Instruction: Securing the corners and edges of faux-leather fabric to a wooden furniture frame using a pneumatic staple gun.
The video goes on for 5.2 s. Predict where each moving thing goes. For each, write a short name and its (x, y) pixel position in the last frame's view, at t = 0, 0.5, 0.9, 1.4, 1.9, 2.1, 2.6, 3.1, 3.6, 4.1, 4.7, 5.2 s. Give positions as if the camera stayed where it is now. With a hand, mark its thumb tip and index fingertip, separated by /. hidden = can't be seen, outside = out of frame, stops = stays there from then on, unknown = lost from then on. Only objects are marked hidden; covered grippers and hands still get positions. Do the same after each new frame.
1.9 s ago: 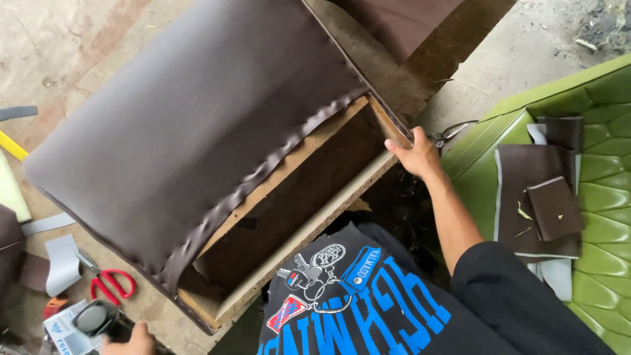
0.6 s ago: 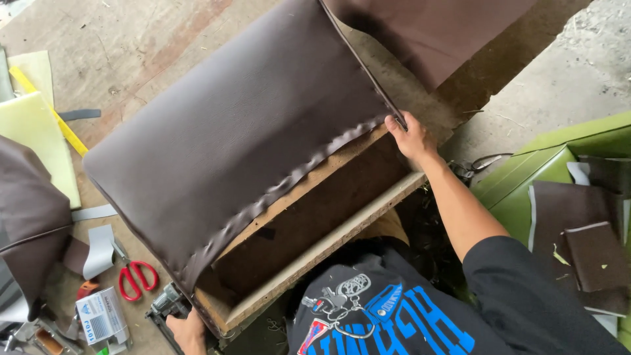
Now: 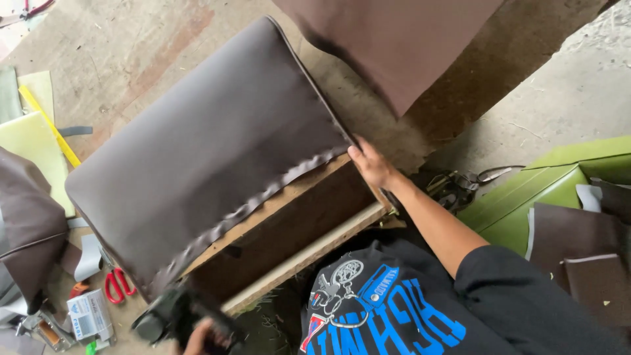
pneumatic staple gun: (177, 318) (330, 188) (336, 169) (326, 193) (296, 258) (281, 264) (177, 282) (180, 269) (210, 251) (214, 256) (221, 250) (199, 259)
strip of staples: hidden hidden hidden hidden hidden hidden hidden hidden (127, 337) outside (126, 263) hidden
left hand: (212, 314)/(224, 323) (351, 208)/(351, 219) (354, 189)/(355, 196) (346, 212)/(346, 221) (321, 269)/(321, 280) (307, 275)/(301, 285) (149, 311)/(152, 293) (126, 345)/(121, 340) (132, 348)/(134, 351) outside (115, 255)/(109, 250) (185, 253)/(185, 247)
right hand: (343, 144)/(341, 133) (358, 196)/(365, 162) (361, 198)/(363, 161) (362, 195)/(370, 159) (342, 156)/(346, 126) (315, 176)/(311, 169) (214, 274)/(204, 306) (190, 281)/(182, 267) (226, 243)/(205, 250) (220, 265)/(210, 258) (218, 279)/(213, 247) (210, 304)/(195, 254)

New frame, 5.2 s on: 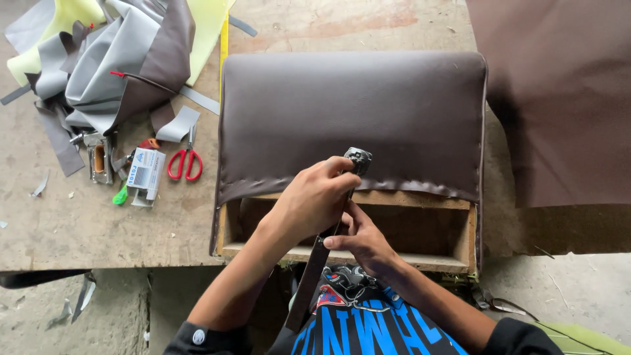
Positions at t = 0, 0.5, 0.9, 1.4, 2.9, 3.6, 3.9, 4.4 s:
pneumatic staple gun: (340, 202) (330, 199) (321, 209) (324, 208) (402, 204) (386, 211) (417, 213) (425, 207)
left hand: (343, 190)/(353, 186) (327, 223)/(312, 162) (335, 189)/(326, 151) (302, 172)/(273, 145) (409, 224)/(409, 234) (394, 230)/(401, 239) (423, 233)/(426, 240) (432, 229)/(434, 234)
right hand: (318, 244)/(322, 195) (316, 251)/(309, 201) (309, 259)/(308, 225) (319, 247)/(312, 232) (452, 194)/(482, 172) (480, 186)/(479, 175) (457, 195)/(480, 174) (461, 199)/(479, 177)

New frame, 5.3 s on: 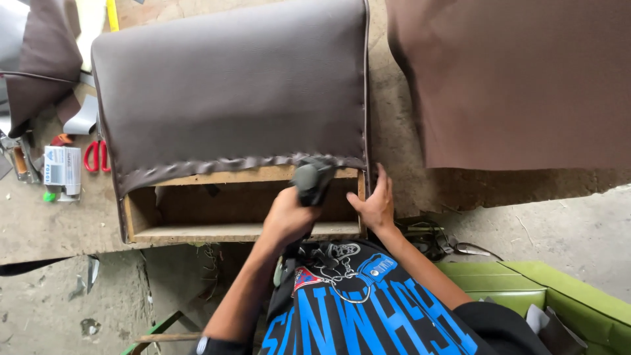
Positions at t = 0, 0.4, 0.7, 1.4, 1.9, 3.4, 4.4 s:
pneumatic staple gun: (311, 189) (227, 224) (211, 219) (220, 189) (167, 195) (96, 204) (76, 203)
left hand: (320, 212)/(318, 208) (246, 236)/(240, 245) (229, 234)/(223, 246) (233, 205)/(232, 207) (181, 207)/(183, 205) (111, 210)/(112, 208) (93, 209)/(92, 210)
right hand: (348, 196)/(380, 165) (296, 193)/(300, 185) (258, 183)/(263, 171) (266, 175)/(268, 175) (266, 176)/(268, 176) (272, 176)/(274, 175) (272, 174)/(276, 174)

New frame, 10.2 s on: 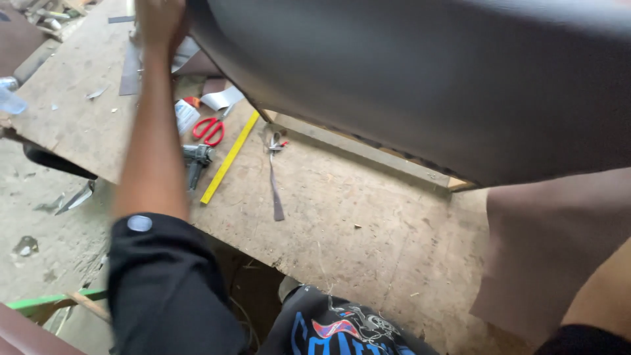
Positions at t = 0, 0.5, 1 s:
wooden furniture frame covered in brown faux leather: (414, 84) (398, 73) (376, 53)
left hand: outside/(155, 4) (245, 62)/(225, 47) outside

